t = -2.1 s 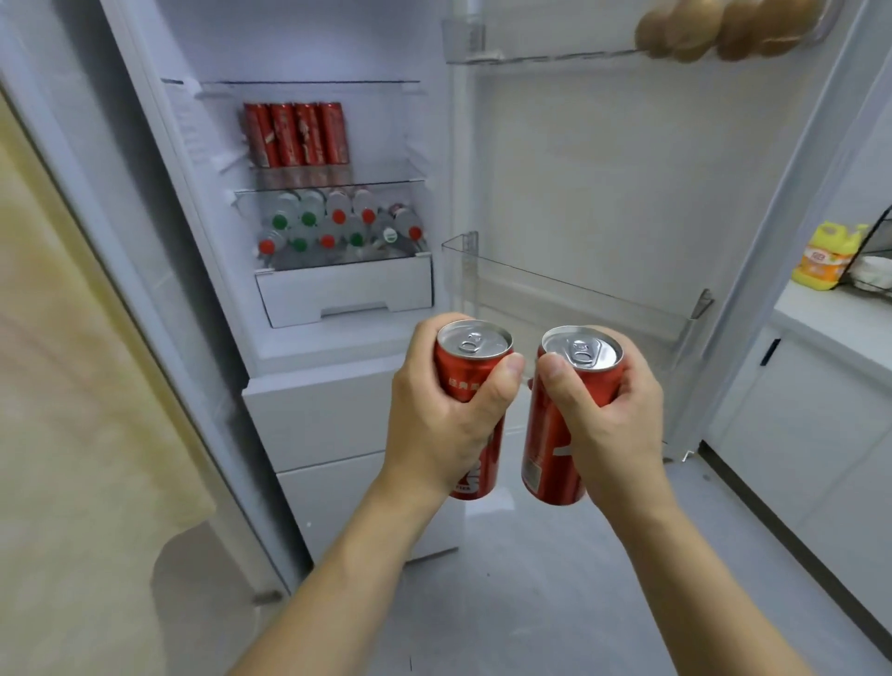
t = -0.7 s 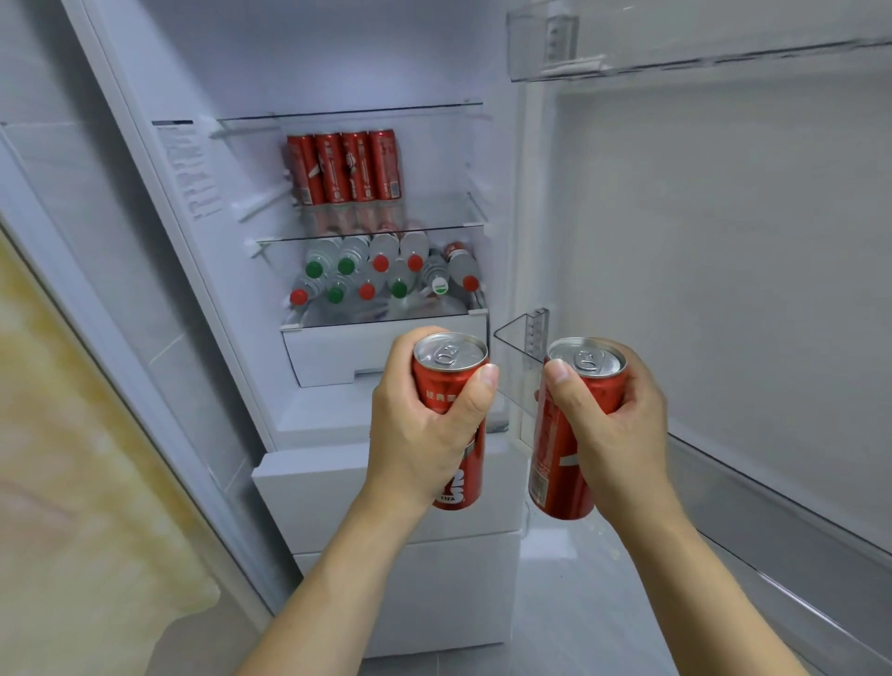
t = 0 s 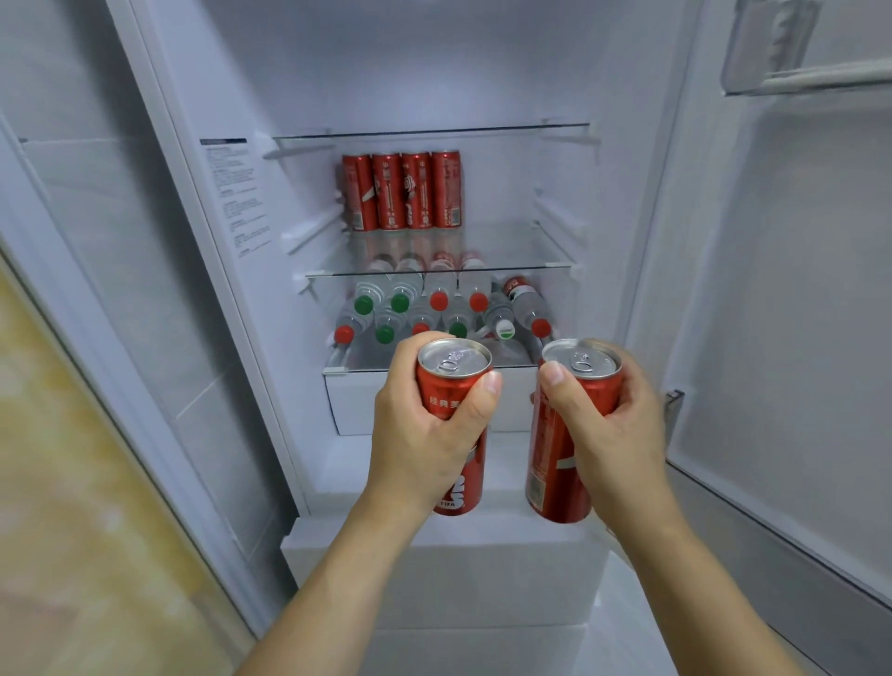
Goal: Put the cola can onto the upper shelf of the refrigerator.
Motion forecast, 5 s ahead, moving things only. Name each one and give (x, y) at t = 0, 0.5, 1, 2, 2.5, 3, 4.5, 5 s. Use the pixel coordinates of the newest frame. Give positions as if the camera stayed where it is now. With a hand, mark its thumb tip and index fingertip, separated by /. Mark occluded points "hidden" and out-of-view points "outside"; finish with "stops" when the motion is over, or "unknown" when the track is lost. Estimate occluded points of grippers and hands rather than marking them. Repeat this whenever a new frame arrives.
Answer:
red cola can: (453, 426) (422, 377) (424, 299) (428, 203) (446, 197) (463, 195) hidden hidden
red cola can: (570, 431) (517, 362) (492, 289) (481, 198) (490, 194) (495, 193) hidden hidden
left hand: (494, 372)/(461, 343) (452, 331)/(427, 312) (446, 257)/(425, 247) (450, 162)/(430, 152) (466, 162)/(443, 149) (475, 169)/(453, 165) unknown
right hand: (547, 366)/(561, 345) (507, 307)/(516, 297) (492, 239)/(500, 240) (470, 151)/(485, 164) (481, 153)/(500, 160) (491, 152)/(505, 163) unknown

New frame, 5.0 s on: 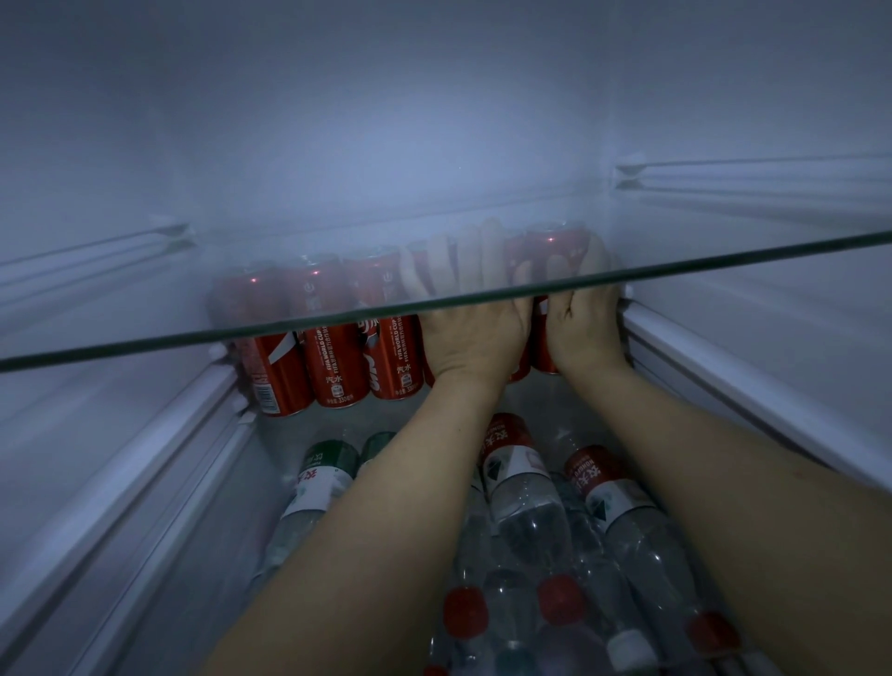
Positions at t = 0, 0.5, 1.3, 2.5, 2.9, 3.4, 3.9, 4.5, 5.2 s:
red cola can: hidden (513, 306) (501, 332) (501, 332) (501, 332) hidden hidden hidden hidden

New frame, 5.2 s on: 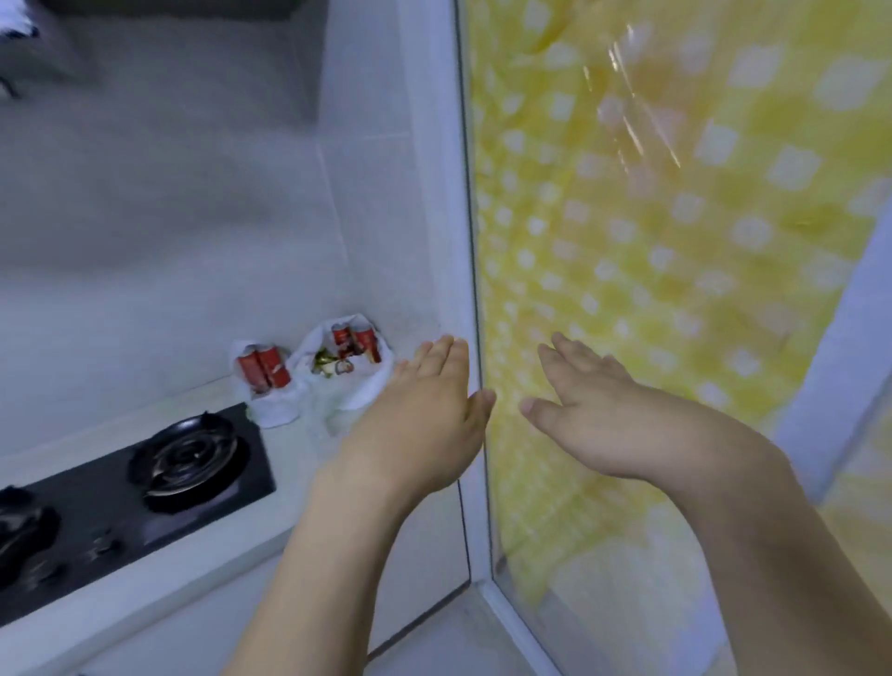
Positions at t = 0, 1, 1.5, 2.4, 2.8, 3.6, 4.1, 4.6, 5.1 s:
left hand: (487, 379)/(459, 325) (175, 398)/(155, 367) (181, 386)/(167, 377) (216, 336)/(194, 318) (202, 320)/(182, 302) (219, 311)/(206, 300) (215, 334)/(204, 330) (227, 357)/(216, 359) (239, 359)/(233, 360)
right hand: (517, 388)/(535, 334) (221, 398)/(234, 355) (223, 384)/(233, 346) (250, 335)/(252, 312) (232, 318)/(235, 299) (243, 310)/(242, 299) (243, 332)/(242, 328) (251, 358)/(255, 358) (260, 359)/(273, 362)

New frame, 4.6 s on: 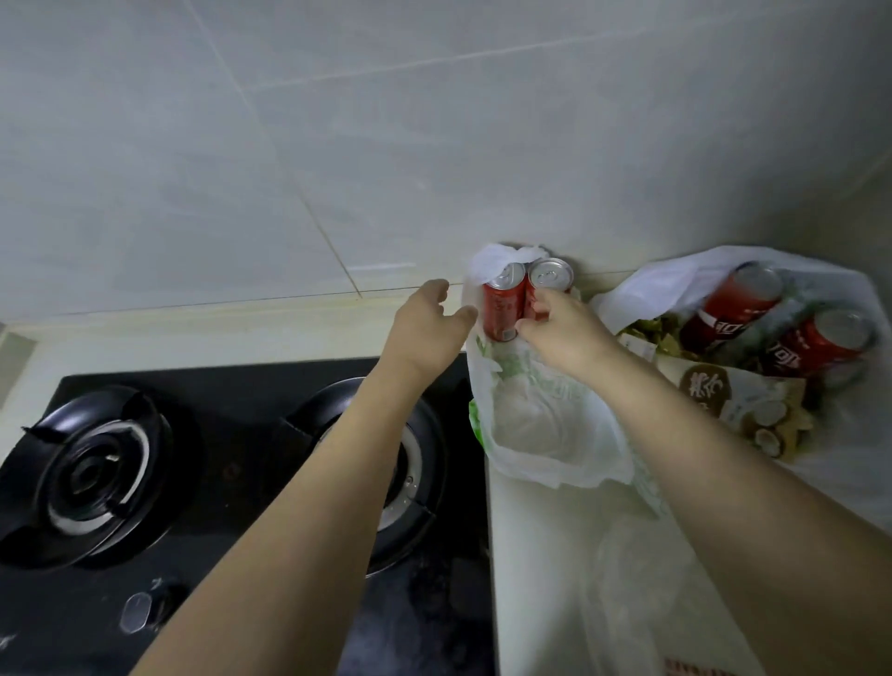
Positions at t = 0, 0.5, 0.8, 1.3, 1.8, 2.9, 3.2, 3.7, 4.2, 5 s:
red cola can: (503, 301) (503, 301) (507, 298) (508, 297) (505, 292) (488, 315) (388, 359) (102, 629) outside hidden
red cola can: (548, 291) (547, 296) (547, 298) (550, 297) (551, 298) (604, 295) (588, 321) (437, 464) outside hidden
left hand: (471, 304)/(444, 281) (489, 298)/(475, 280) (501, 283)/(486, 261) (485, 286)/(486, 283) (508, 292)/(496, 259) (509, 322)/(469, 279) (422, 331)/(335, 271) outside unknown
right hand: (520, 323)/(525, 308) (529, 302)/(552, 314) (532, 295)/(562, 279) (526, 294)/(549, 262) (528, 299)/(546, 265) (577, 275)/(625, 233) (570, 303)/(635, 227) (209, 555)/(285, 421) unknown

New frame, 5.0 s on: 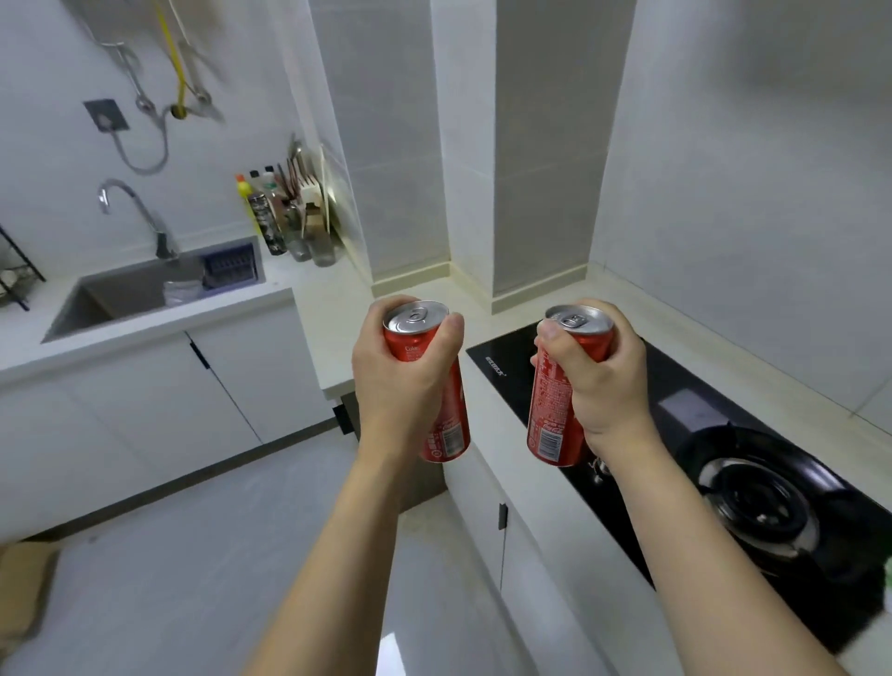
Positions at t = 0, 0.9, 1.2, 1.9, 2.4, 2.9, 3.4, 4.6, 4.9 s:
red cola can: (429, 382) (237, 436) (56, 552) hidden hidden hidden hidden hidden hidden
red cola can: (566, 386) (362, 383) (247, 428) outside hidden hidden hidden hidden hidden
left hand: (458, 317)/(425, 301) (251, 363)/(206, 360) (68, 454)/(5, 462) unknown
right hand: (542, 322)/(556, 317) (316, 337)/(331, 327) (169, 384)/(199, 363) unknown

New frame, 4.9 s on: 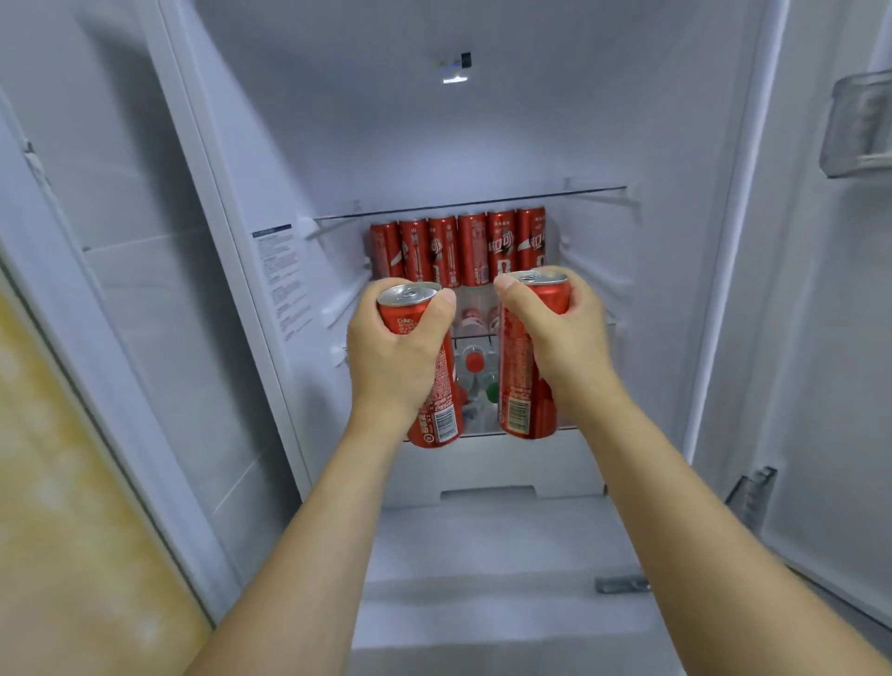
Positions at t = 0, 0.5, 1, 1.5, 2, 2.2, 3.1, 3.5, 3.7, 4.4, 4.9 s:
red cola can: (422, 365) (392, 292) (388, 286) (385, 276) (384, 268) (384, 264) stops
red cola can: (531, 355) (473, 285) (445, 274) (438, 270) (424, 263) (420, 261) (416, 260) stops
left hand: (447, 291)/(423, 288) (405, 225)/(385, 228) (400, 232)/(379, 235) (397, 230)/(371, 236) (391, 243)/(371, 231) (389, 243)/(370, 230) (389, 258)/(360, 237) (389, 257)/(359, 238) (387, 256)/(358, 238) (383, 246)/(365, 233) (394, 259)/(376, 242)
right hand: (497, 277)/(513, 276) (444, 222)/(459, 225) (417, 225)/(432, 227) (429, 219)/(431, 233) (422, 223)/(426, 226) (411, 233)/(427, 223) (408, 249)/(431, 230) (403, 247)/(426, 228) (402, 248)/(429, 228) (404, 254)/(422, 243) (434, 269)/(450, 256)

